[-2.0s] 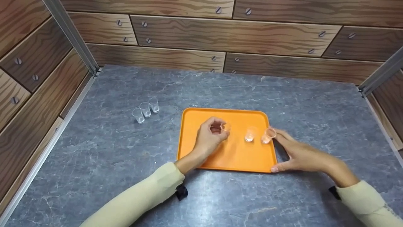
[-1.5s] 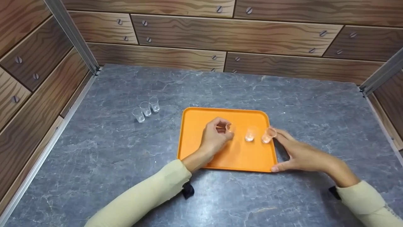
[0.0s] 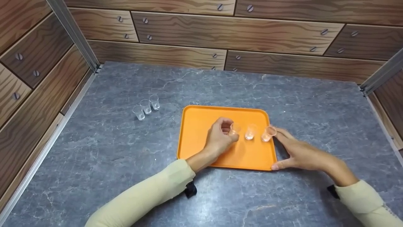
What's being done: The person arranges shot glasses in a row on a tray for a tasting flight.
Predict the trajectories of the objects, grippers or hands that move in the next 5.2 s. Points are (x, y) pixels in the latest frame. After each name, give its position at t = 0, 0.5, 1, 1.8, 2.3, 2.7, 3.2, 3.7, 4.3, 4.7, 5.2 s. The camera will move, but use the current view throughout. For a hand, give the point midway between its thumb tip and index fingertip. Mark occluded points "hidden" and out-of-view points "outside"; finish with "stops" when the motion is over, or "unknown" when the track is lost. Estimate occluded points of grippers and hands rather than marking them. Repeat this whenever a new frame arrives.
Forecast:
left hand: (240, 133) (236, 132) (225, 128) (212, 126) (198, 125) (183, 122) (166, 121) (149, 120) (145, 115) (146, 113) (148, 114)

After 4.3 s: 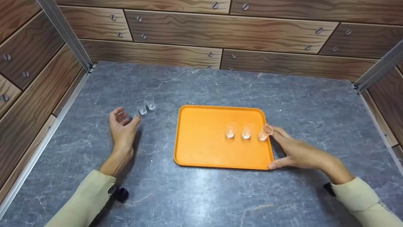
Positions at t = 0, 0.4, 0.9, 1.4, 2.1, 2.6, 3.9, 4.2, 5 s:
clear shot glass: (133, 113) (133, 113) (134, 114) (134, 116) (142, 118) (154, 122) (191, 125) (201, 127) (212, 128)
left hand: (140, 116) (142, 114) (143, 115) (143, 115) (151, 117) (163, 121) (201, 126) (209, 128) (220, 130)

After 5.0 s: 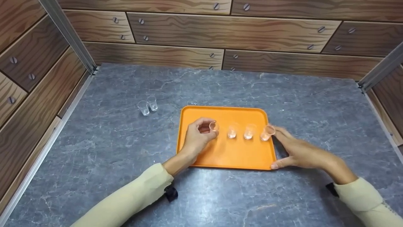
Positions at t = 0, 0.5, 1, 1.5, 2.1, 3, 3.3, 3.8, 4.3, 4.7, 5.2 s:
left hand: (222, 130) (223, 130) (224, 131) (223, 130) (212, 128) (189, 124) (178, 123) (162, 119) (152, 115) (150, 113) (152, 111)

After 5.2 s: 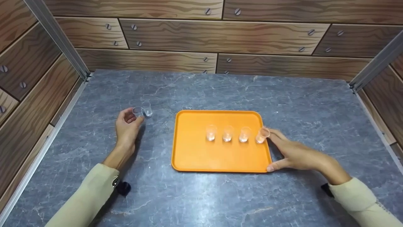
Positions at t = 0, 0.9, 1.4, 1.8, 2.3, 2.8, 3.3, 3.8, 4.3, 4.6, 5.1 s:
clear shot glass: (138, 114) (139, 116) (138, 120) (139, 122) (149, 122) (164, 124) (176, 127) (187, 131) (192, 132) (194, 133) (195, 133)
left hand: (147, 116) (149, 116) (148, 119) (148, 121) (158, 122) (172, 124) (185, 126) (195, 131) (201, 133) stops

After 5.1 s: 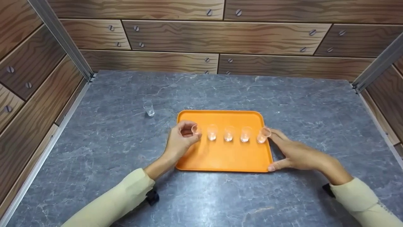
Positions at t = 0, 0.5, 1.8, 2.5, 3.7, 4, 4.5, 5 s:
left hand: (205, 133) (204, 133) (185, 124) (161, 121) (154, 111) (156, 109) (157, 110) (159, 113)

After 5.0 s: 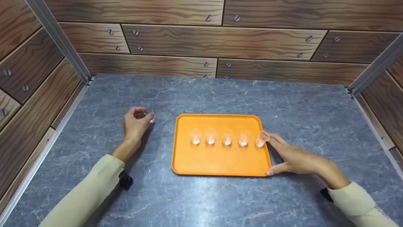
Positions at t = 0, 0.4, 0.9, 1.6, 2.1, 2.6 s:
clear shot glass: (149, 115) (152, 119) (160, 123) (172, 129) (178, 134) (180, 137)
left hand: (157, 116) (161, 120) (169, 123) (180, 129) (186, 134) (188, 136)

